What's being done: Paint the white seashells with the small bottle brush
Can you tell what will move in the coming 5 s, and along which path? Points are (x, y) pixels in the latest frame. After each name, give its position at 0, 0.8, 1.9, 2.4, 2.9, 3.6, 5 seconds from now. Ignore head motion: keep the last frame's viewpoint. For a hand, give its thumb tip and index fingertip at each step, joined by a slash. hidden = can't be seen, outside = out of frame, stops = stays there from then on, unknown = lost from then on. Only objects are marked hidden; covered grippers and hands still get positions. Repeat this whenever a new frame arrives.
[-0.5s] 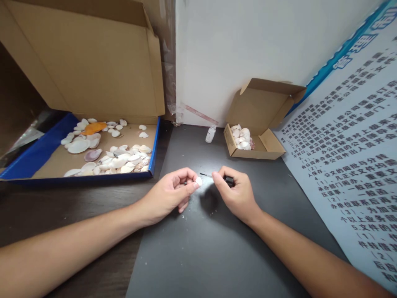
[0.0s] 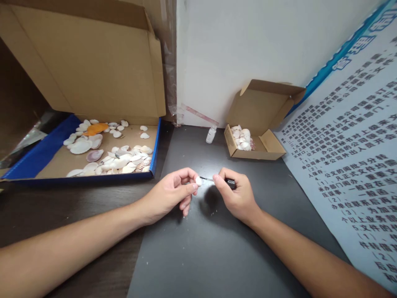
right hand: (213, 177)/(226, 192) (213, 178)/(226, 193) (212, 181)/(225, 195) (212, 179)/(223, 191) (212, 179)/(223, 192) (210, 177)/(218, 187) (212, 179)/(221, 189)

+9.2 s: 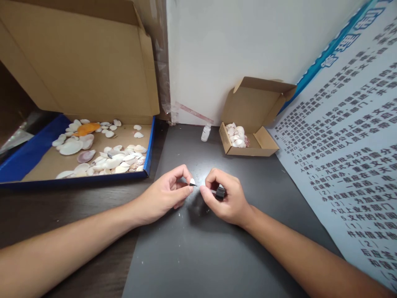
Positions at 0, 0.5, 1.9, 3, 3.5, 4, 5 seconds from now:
small brush with black cap handle: (213, 190) (216, 189) (217, 188) (218, 187) (219, 187) (219, 182) (213, 191)

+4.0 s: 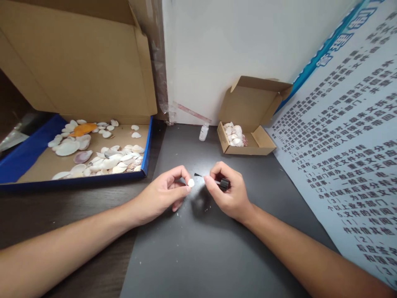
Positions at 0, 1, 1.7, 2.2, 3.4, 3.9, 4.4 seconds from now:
small brush with black cap handle: (216, 181) (211, 190) (217, 189) (215, 187) (212, 184) (212, 186) (212, 190)

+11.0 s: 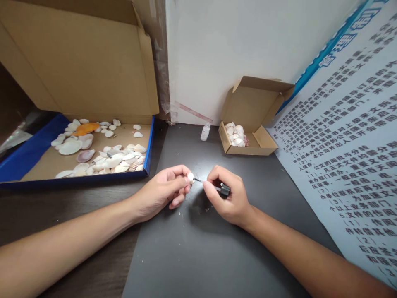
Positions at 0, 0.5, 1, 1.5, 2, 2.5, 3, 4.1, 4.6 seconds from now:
small white seashell: (190, 177) (190, 177) (190, 177) (193, 185) (193, 185) (193, 185) (193, 182) (193, 179) (193, 179)
left hand: (197, 178)/(189, 183) (195, 179)/(186, 182) (195, 179)/(186, 183) (198, 187)/(189, 190) (201, 186)/(190, 190) (201, 186)/(189, 190) (198, 184)/(189, 188) stops
right hand: (203, 181)/(211, 190) (203, 182)/(210, 191) (203, 183)/(210, 192) (207, 183)/(214, 192) (205, 183)/(212, 193) (206, 183)/(212, 193) (200, 188)/(206, 197) (207, 185)/(212, 193) (206, 185)/(212, 196)

